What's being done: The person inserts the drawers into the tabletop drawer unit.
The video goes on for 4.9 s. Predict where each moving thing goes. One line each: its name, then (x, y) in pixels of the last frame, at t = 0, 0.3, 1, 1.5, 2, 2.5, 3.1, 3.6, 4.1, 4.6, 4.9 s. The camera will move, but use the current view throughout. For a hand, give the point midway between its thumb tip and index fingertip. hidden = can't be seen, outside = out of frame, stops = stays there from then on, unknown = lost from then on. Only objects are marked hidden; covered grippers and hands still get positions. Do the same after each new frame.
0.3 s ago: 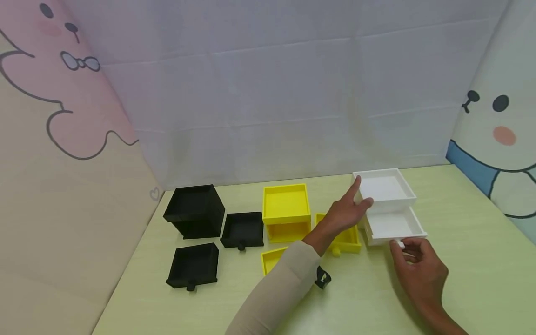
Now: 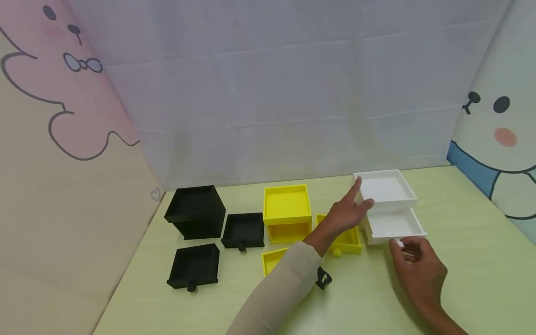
right hand: (397, 242) (396, 241) (399, 237) (397, 235) (398, 234) (396, 232) (394, 229) (392, 228) (391, 225) stops

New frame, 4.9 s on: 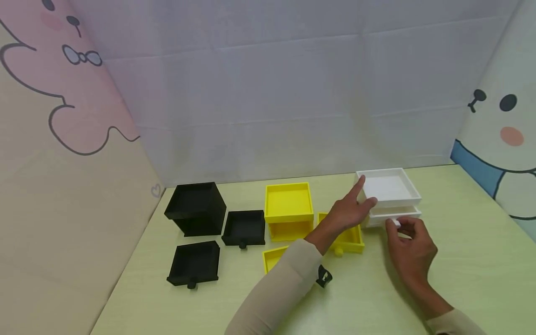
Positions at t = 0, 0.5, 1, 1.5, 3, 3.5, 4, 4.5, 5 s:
left hand: (369, 185) (369, 185) (369, 185) (369, 185) (370, 185) (364, 184) (330, 182) (280, 185) (268, 195)
right hand: (393, 221) (392, 218) (391, 217) (390, 215) (391, 214) (391, 214) (401, 215) (391, 218) (350, 238)

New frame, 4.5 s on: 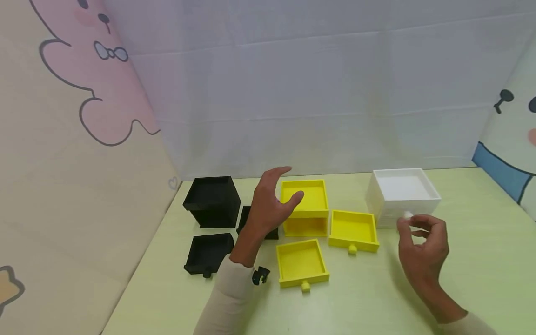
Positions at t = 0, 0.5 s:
left hand: (296, 181) (283, 190)
right hand: (407, 218) (365, 236)

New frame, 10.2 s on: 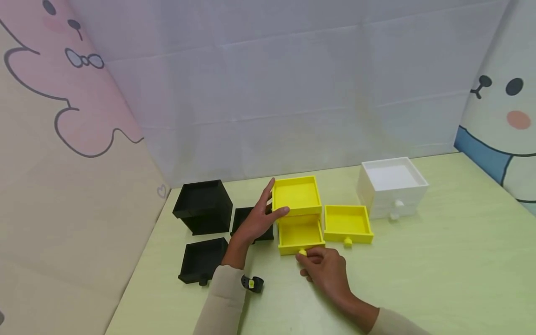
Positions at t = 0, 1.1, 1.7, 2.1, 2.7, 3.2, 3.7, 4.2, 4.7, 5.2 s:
right hand: (297, 256) (297, 253) (296, 251) (296, 249) (295, 247) (295, 246) (294, 244) (295, 243) stops

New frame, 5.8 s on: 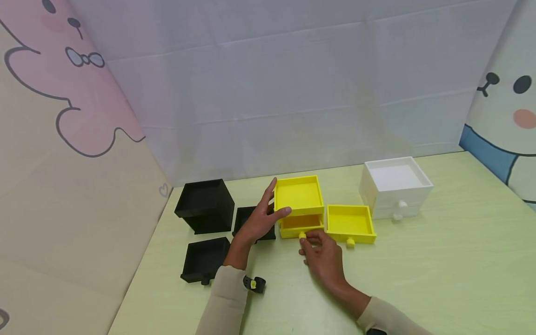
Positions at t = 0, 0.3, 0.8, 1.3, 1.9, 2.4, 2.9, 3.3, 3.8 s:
right hand: (301, 238) (300, 236) (299, 235) (300, 235) (299, 236) (308, 243) (338, 249) (345, 241) (343, 240)

